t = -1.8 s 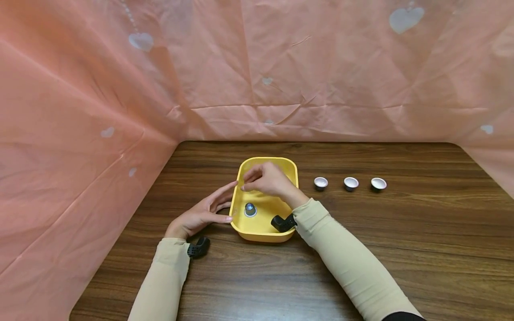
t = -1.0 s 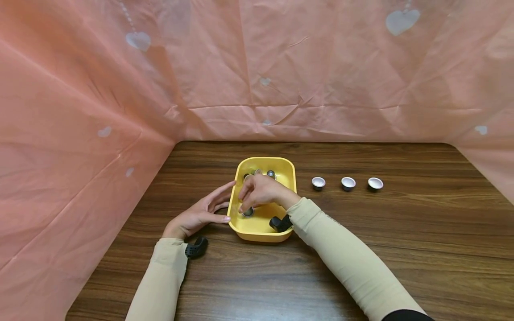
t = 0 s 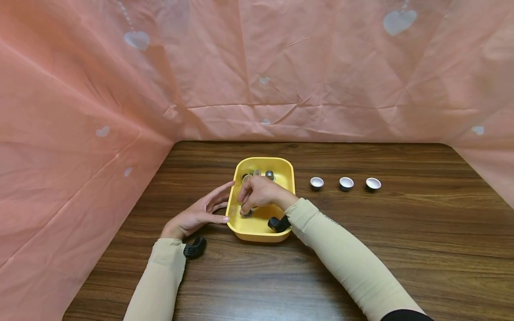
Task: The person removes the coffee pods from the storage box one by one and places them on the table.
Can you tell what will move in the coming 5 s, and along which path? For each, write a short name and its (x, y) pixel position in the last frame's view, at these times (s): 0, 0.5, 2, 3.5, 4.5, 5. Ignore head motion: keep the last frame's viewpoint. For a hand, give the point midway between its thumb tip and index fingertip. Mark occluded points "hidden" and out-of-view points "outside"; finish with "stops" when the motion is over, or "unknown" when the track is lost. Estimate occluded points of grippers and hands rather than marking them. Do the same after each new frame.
dark coffee pod with silver lid: (247, 211) (244, 208) (248, 197) stops
right hand: (245, 208) (245, 203) (251, 191) (252, 198) (248, 202) (247, 199)

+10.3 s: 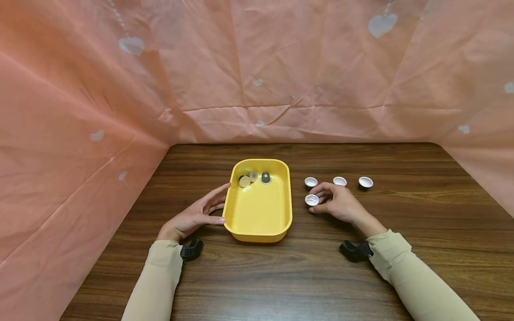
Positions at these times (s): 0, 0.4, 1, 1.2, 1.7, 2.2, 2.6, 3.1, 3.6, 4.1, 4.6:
right hand: (314, 203) (314, 204) (319, 194) (321, 191) (328, 180) (321, 172) (295, 167) (269, 164) (253, 163) (246, 166) (248, 165)

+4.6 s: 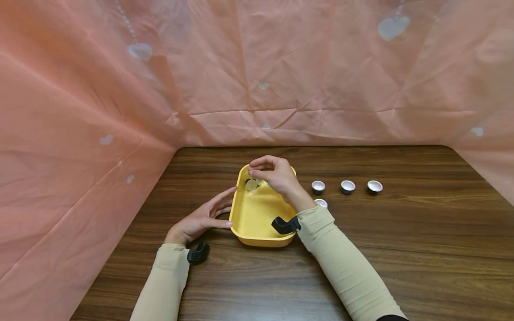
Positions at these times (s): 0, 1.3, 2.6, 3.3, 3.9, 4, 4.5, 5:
dark coffee pod with silver lid: (272, 182) (272, 182) hidden (261, 184) stops
right hand: (254, 169) (266, 171) (272, 185) (263, 179) (267, 178) (268, 178) (264, 182) (266, 185)

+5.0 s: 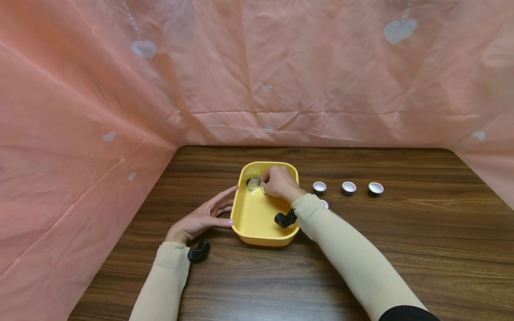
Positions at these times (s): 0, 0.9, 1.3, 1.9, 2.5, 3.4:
dark coffee pod with silver lid: (264, 187) (263, 187) (259, 181) (258, 168) (262, 165) (278, 168)
right hand: (267, 186) (267, 186) (266, 183) (261, 171) (262, 166) (279, 170)

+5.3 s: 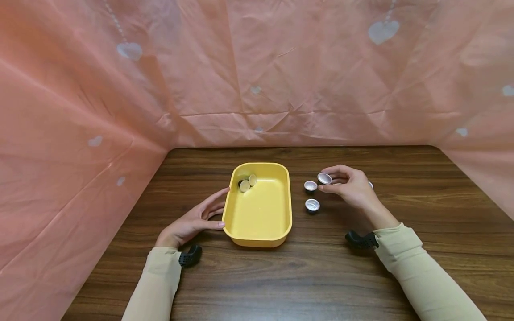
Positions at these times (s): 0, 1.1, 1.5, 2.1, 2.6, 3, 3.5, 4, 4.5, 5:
dark coffee pod with silver lid: (324, 179) (339, 191) (342, 199) (340, 206) stops
right hand: (324, 180) (340, 193) (342, 202) (342, 209) (343, 208) (346, 206) (354, 195) (351, 193) (349, 194) (335, 188)

